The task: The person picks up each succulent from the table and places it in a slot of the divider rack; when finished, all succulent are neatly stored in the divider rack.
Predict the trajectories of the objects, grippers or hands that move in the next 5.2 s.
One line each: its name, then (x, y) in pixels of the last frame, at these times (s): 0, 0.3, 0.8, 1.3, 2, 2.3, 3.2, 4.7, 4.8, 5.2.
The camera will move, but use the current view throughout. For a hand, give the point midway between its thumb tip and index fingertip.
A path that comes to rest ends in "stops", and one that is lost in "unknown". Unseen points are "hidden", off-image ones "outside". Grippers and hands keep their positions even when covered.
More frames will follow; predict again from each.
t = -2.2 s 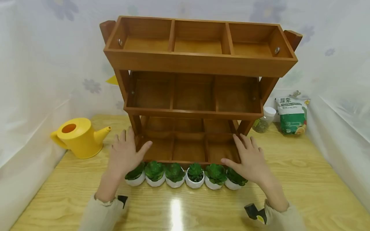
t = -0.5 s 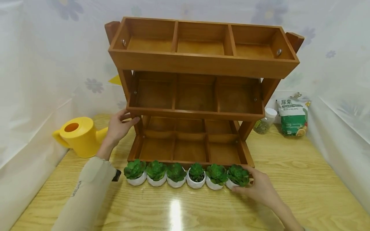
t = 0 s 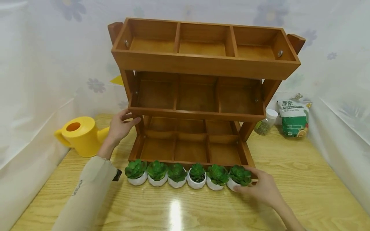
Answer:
green succulent in white pot: (239, 178) (243, 175) (240, 156) (227, 142) (222, 143) (221, 144) (224, 149) stops
right hand: (239, 177) (245, 171) (244, 152) (231, 138) (225, 138) (223, 141) (229, 143) (222, 178) (220, 178) (218, 179)

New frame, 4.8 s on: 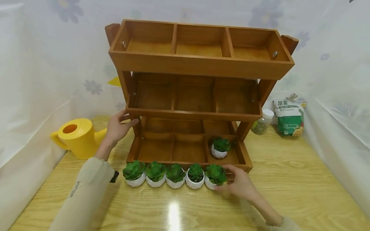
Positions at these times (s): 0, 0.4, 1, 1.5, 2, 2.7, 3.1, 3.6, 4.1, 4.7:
green succulent in white pot: (215, 176) (215, 176) (216, 178) (220, 173) (212, 156) (195, 141) (187, 143) (184, 148) stops
right hand: (219, 178) (217, 178) (218, 177) (223, 171) (216, 153) (198, 139) (189, 138) (186, 146) (187, 149) (196, 143)

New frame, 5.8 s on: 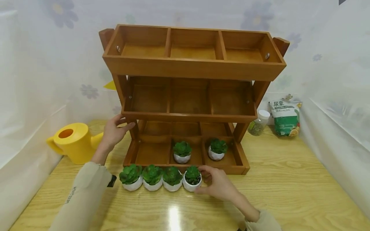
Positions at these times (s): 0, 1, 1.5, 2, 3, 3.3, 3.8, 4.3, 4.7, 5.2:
small succulent in round white pot: (192, 179) (193, 179) (195, 180) (199, 181) (191, 153) (185, 148) (175, 142) (156, 147) (151, 147) (146, 150)
right hand: (197, 180) (194, 180) (196, 180) (200, 182) (197, 153) (193, 145) (182, 138) (161, 143) (155, 143) (150, 146)

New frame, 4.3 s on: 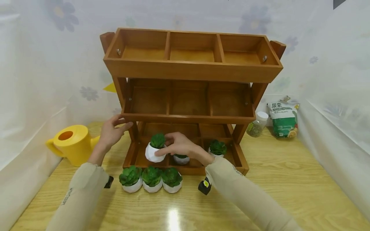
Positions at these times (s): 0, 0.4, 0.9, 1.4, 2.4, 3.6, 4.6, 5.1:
small succulent in round white pot: (156, 148) (150, 148) (146, 152) (146, 155) stops
right hand: (161, 145) (155, 145) (149, 148) (148, 153) (150, 150) (179, 184) (174, 183) (177, 182)

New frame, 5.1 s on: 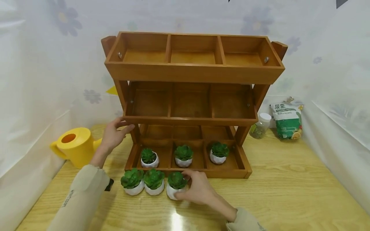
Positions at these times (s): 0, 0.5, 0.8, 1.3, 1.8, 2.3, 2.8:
green succulent in white pot: (176, 185) (181, 180) (185, 165) (194, 138) (209, 106) (225, 97) (224, 97)
right hand: (179, 184) (185, 178) (191, 162) (200, 136) (216, 104) (229, 96) (227, 88)

